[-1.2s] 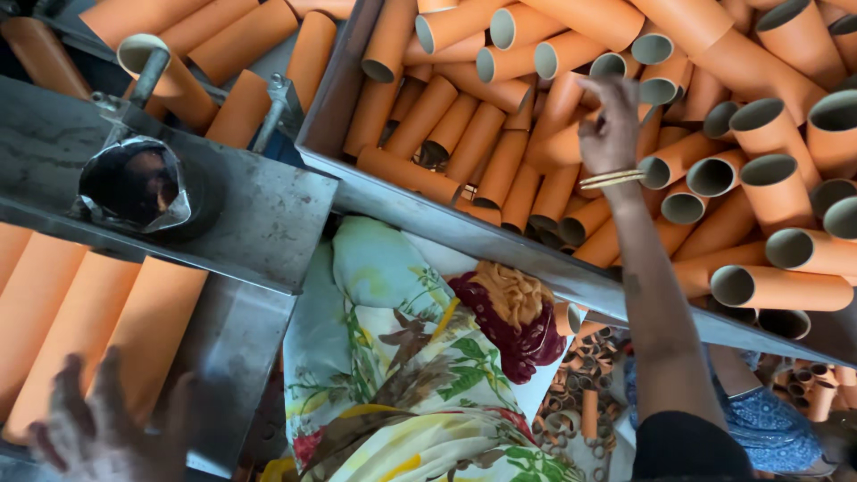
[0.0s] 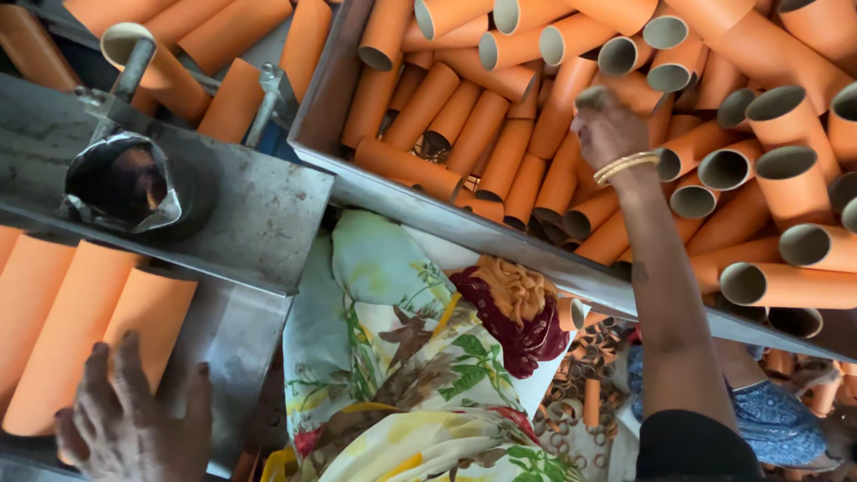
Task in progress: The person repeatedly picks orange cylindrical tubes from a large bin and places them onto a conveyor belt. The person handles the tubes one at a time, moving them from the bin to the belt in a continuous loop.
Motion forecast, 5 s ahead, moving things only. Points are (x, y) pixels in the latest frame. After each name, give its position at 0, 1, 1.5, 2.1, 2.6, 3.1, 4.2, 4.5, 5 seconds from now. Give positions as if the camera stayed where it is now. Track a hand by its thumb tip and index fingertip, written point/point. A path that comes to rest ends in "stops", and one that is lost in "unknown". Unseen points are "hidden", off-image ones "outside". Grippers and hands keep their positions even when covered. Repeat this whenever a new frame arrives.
orange cardboard tube: (147, 328) (42, 347) (42, 347) (42, 347) (42, 347) (42, 347) hidden hidden hidden
orange cardboard tube: (592, 141) (143, 357) (148, 358) (135, 354) (7, 403) (7, 403) hidden hidden hidden
pair of orange cardboard tubes: hidden hidden hidden (547, 127) (277, 352) (74, 458) (109, 361) (92, 367) (92, 367)
orange cardboard tube: hidden hidden hidden hidden hidden hidden (572, 169) (558, 130) (356, 347)
left hand: (201, 375)/(131, 349) (172, 406)/(96, 386) (170, 405)/(98, 395) (169, 398)/(99, 395) (107, 471)/(28, 456) (220, 421)/(102, 394) (203, 407)/(129, 398) (215, 397)/(139, 385) (334, 371)/(275, 322)
right hand: (583, 132)/(579, 125) (498, 227)/(477, 208) (506, 216)/(485, 199) (606, 131)/(591, 114) (384, 280)/(371, 257) (221, 312)/(176, 306) (529, 202)/(528, 189) (568, 133)/(586, 120) (430, 321)/(405, 286)

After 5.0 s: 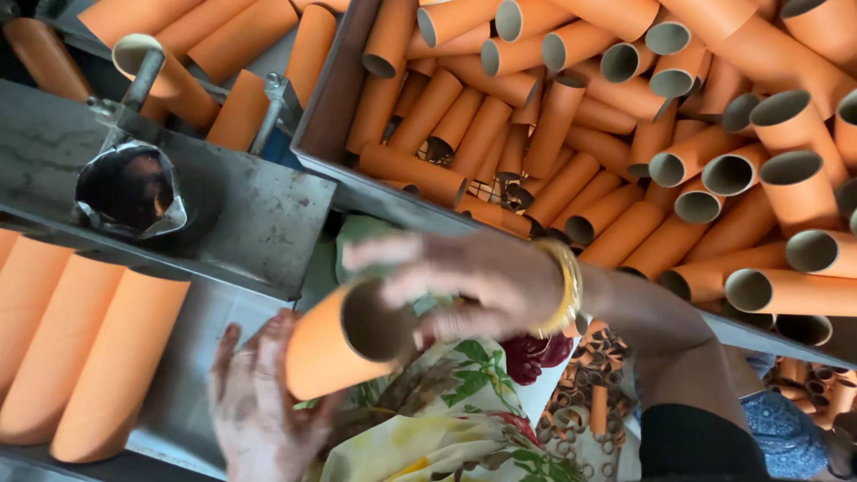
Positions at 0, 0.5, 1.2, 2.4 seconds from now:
orange cardboard tube: (345, 339) (148, 354) (164, 300) (164, 300)
orange cardboard tube: (412, 174) (413, 176) (377, 242) (146, 353)
left hand: (331, 364)/(271, 315) (164, 371)/(97, 353) (350, 305)/(312, 259) (168, 388)/(100, 368)
right hand: (421, 314)/(396, 279) (449, 205)/(451, 170) (486, 257)/(459, 163) (416, 214)/(408, 184)

